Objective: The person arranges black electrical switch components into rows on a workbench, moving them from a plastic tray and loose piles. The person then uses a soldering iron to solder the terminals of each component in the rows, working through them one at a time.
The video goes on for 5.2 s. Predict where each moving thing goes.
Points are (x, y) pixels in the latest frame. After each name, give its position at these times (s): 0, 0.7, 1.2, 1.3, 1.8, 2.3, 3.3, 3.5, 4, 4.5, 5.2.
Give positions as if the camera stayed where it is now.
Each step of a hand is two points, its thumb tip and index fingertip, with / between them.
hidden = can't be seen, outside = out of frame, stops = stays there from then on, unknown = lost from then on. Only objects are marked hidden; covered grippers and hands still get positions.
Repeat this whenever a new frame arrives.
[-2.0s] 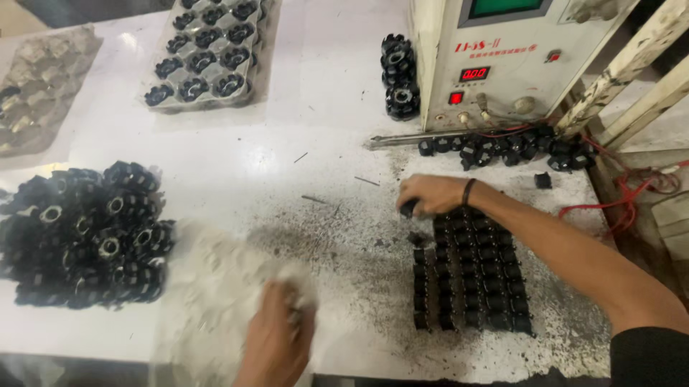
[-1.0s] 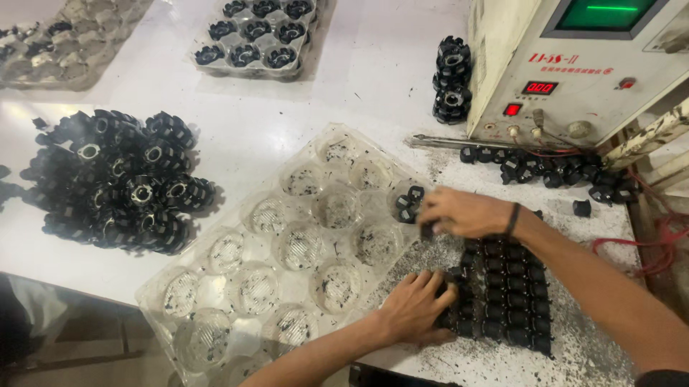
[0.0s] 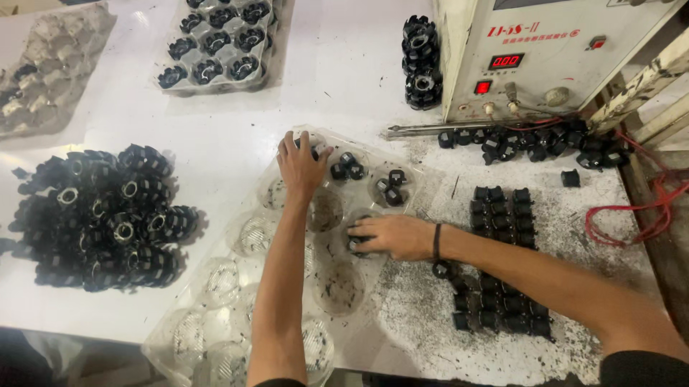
bunch of black switch components: (358, 239) (353, 146) stops
bunch of black switch components: hidden (425, 264) (331, 219) (304, 215) (313, 149) stops
bunch of black switch components: hidden (451, 302) (450, 296) (444, 297) (284, 184) (290, 173) (268, 150) stops
bunch of black switch components: hidden hidden hidden hidden (461, 203) (363, 242) (362, 193) stops
bunch of black switch components: hidden hidden hidden hidden hidden hidden (449, 258) (416, 240) (305, 192) stops
bunch of black switch components: hidden hidden hidden hidden hidden hidden (421, 289) (280, 230) (270, 217) (266, 226) (249, 200)
bunch of black switch components: hidden hidden hidden hidden hidden hidden hidden hidden hidden (461, 192) (355, 215)
left hand: (335, 141)/(308, 121) (474, 341)/(474, 301) (477, 337)/(474, 300) (471, 335)/(471, 298) (306, 187)/(294, 171) (318, 171)/(303, 163) (432, 300)/(440, 283) (303, 220)/(297, 216) (290, 220)/(271, 213) (286, 223)/(266, 224) (276, 186)/(257, 190)
right hand: (384, 239)/(352, 246) (451, 274)/(431, 273) (356, 228)/(338, 217) (328, 217)/(306, 212) (483, 223)/(456, 223) (383, 260)/(358, 266) (464, 271)/(444, 264) (423, 247)/(407, 242) (443, 221)/(420, 218) (456, 210)/(452, 206) (359, 240)/(361, 233)

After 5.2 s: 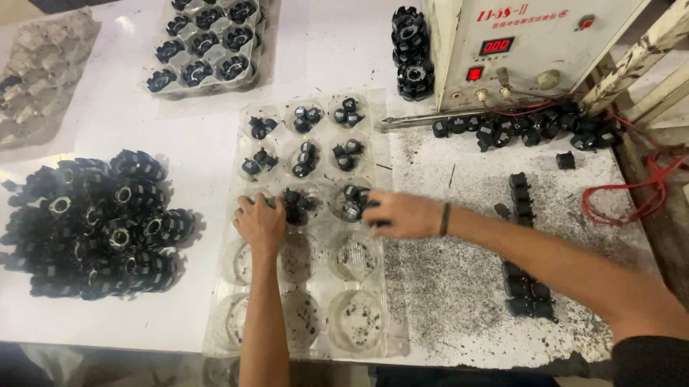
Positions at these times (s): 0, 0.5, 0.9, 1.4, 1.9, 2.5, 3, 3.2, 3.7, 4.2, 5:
clear plastic tray: (301, 210) (301, 210) (301, 210) (301, 210) (301, 210) (301, 210) (301, 210) (301, 210) (312, 180) (314, 95) (348, 65)
bunch of black switch components: (261, 204) (281, 196) stops
bunch of black switch components: (374, 213) (380, 245) stops
bunch of black switch components: hidden (477, 212) (507, 237) (312, 244) (343, 235) stops
bunch of black switch components: hidden hidden (506, 285) (494, 301) (254, 249) (267, 224) (265, 234) stops
bunch of black switch components: hidden hidden hidden hidden (529, 205) (381, 105) stops
bunch of black switch components: hidden hidden hidden hidden hidden (527, 238) (540, 224) (425, 244) (341, 112) stops
bunch of black switch components: hidden hidden hidden hidden hidden (541, 302) (545, 295) (484, 319) (263, 284) (277, 237) (315, 113)
heap of black switch components: (530, 127) (530, 127) (530, 127) (530, 127) (530, 127) (530, 127) (530, 127) (530, 127) (530, 127) (530, 127) (512, 136)
left hand: (283, 189)/(263, 194) (336, 204)/(322, 194) (528, 327)/(526, 279) (521, 318)/(517, 292) (283, 248)/(261, 236) (291, 216)/(273, 208) (573, 321)/(560, 293) (497, 341)/(492, 320) (310, 314)/(278, 266) (315, 185)/(288, 146) (510, 159)/(504, 108)
right hand: (371, 239)/(372, 230) (514, 234)/(469, 243) (515, 269)/(491, 267) (336, 247)/(308, 248) (541, 215)/(505, 214) (426, 253)/(392, 270) (533, 236)/(515, 220) (424, 249)/(405, 245) (349, 316)/(331, 278) (338, 208)/(335, 176) (518, 123)/(555, 93)

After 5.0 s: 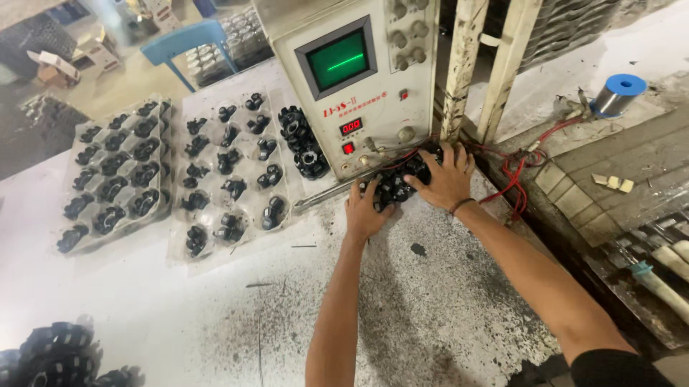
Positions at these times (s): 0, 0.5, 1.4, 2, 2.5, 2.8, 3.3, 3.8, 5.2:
heap of black switch components: (401, 181) (408, 217) (412, 204) stops
black switch component: hidden (369, 255) (366, 290) (368, 289) (362, 280) stops
black switch component: hidden hidden (401, 308) (373, 300) (370, 292) stops
black switch component: hidden hidden (382, 248) (383, 253) (378, 306) (370, 303) (372, 299) (370, 297) (374, 302)
black switch component: hidden hidden (373, 230) (373, 230) (373, 230) (370, 232) (386, 313) (376, 309) (379, 315)
left hand: (404, 201)/(380, 164) (370, 265)/(366, 246) (369, 298)/(364, 277) (374, 307)/(369, 279) (367, 296)/(371, 275) (374, 314)/(371, 275) (371, 306)/(373, 273) (380, 326)/(370, 269) (384, 336)/(366, 277)
right hand: (394, 172)/(412, 140) (396, 245)/(386, 232) (404, 312)/(413, 311) (384, 261)/(385, 245) (378, 312)/(384, 309) (369, 241)/(365, 235) (383, 320)/(390, 315) (409, 303)/(409, 300) (430, 266)/(424, 250)

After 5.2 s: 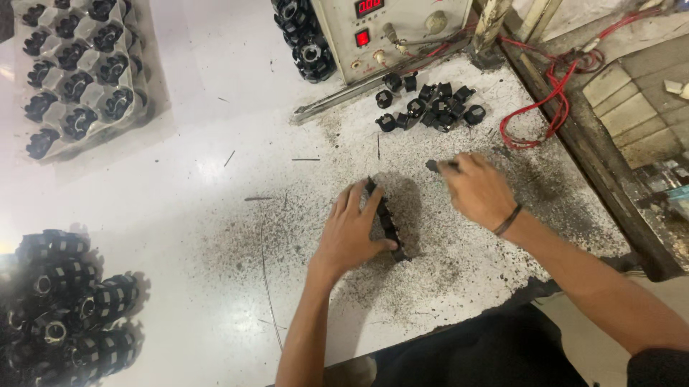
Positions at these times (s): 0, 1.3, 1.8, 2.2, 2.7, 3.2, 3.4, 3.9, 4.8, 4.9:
black switch component: (385, 123) (385, 123) (385, 123) (414, 169) (387, 176) hidden hidden hidden hidden hidden
black switch component: hidden hidden hidden (409, 124) (409, 124) (409, 124) (407, 144) (381, 157) hidden hidden
left hand: (393, 248)/(378, 189) (405, 280)/(404, 267) (404, 276)/(407, 270) (414, 292)/(408, 281) (368, 183)/(369, 170) (365, 168)/(367, 153) (365, 168)/(366, 155) (374, 162)/(373, 146) (387, 168)/(393, 151) (392, 182)/(396, 155)
right hand: (447, 180)/(442, 163) (429, 244)/(432, 239) (409, 197)/(416, 197) (421, 177)/(411, 162) (394, 178)/(391, 172) (387, 143)/(370, 137) (408, 143)/(399, 131) (423, 125)/(415, 114) (423, 160)/(418, 150) (455, 140)/(444, 131)

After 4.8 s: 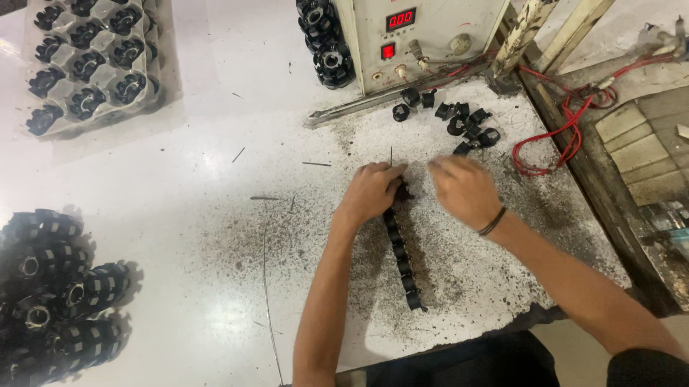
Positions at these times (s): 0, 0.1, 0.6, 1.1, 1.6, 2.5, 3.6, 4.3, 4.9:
black switch component: (463, 149) (463, 149) (430, 212) hidden hidden hidden hidden hidden hidden
black switch component: hidden hidden hidden hidden (490, 138) (490, 138) (481, 127) (441, 283) hidden
black switch component: hidden hidden hidden hidden hidden hidden (448, 114) (448, 114) (454, 205)
left hand: (397, 181)/(405, 165) (401, 196)/(407, 169) (401, 198)/(408, 176) (407, 216)/(409, 183) (410, 215)/(410, 180) (414, 229)/(411, 183) (418, 243)/(421, 238) (423, 261)/(423, 256) (432, 279)/(430, 271)
right hand: (433, 177)/(429, 166) (466, 161)/(456, 150) (436, 213)/(435, 207) (469, 146)/(466, 139) (428, 183)/(425, 173) (423, 236)/(434, 233) (476, 136)/(476, 109) (433, 280)/(442, 281) (465, 205)/(452, 200)

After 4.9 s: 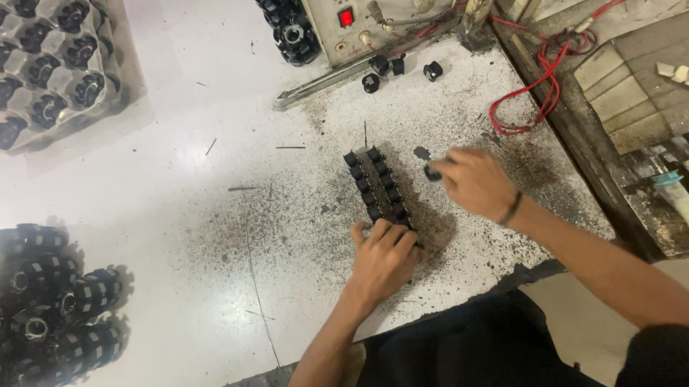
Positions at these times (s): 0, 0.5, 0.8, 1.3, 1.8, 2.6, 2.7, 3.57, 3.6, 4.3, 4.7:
black switch component: (433, 172) (422, 255) (419, 258) hidden hidden hidden hidden hidden hidden hidden hidden
black switch component: (433, 71) (433, 71) (438, 71) (440, 258) (427, 272) stops
black switch component: (370, 83) (370, 83) (370, 83) (370, 83) (370, 83) (370, 83) (370, 83) (399, 149) (400, 148) (403, 155) (402, 155)
black switch component: (397, 66) (397, 66) (397, 66) (397, 66) (397, 66) (397, 66) (397, 66) (392, 62) (392, 62) (407, 166) (406, 167)
black switch component: (379, 65) (379, 65) (379, 65) (379, 65) (379, 65) (379, 65) (379, 65) (379, 65) (379, 65) (379, 65) (405, 91)
left hand: (415, 249)/(411, 242) (412, 248)/(411, 245) (409, 256)/(411, 253) (416, 268)/(419, 259) (390, 189)/(391, 178) (367, 153)/(371, 138) (365, 152)/(368, 134) (401, 156)/(396, 143) (401, 156)/(396, 148) (404, 163)/(409, 143) (409, 178)/(413, 151)
right hand: (444, 171)/(431, 167) (428, 272)/(435, 265) (444, 89)/(430, 65) (447, 259)/(453, 256) (435, 289)/(438, 269) (425, 212)/(422, 206) (408, 137)/(401, 127) (374, 60)/(391, 22) (373, 58)/(390, 16) (405, 120)/(408, 121) (401, 93)/(396, 87)

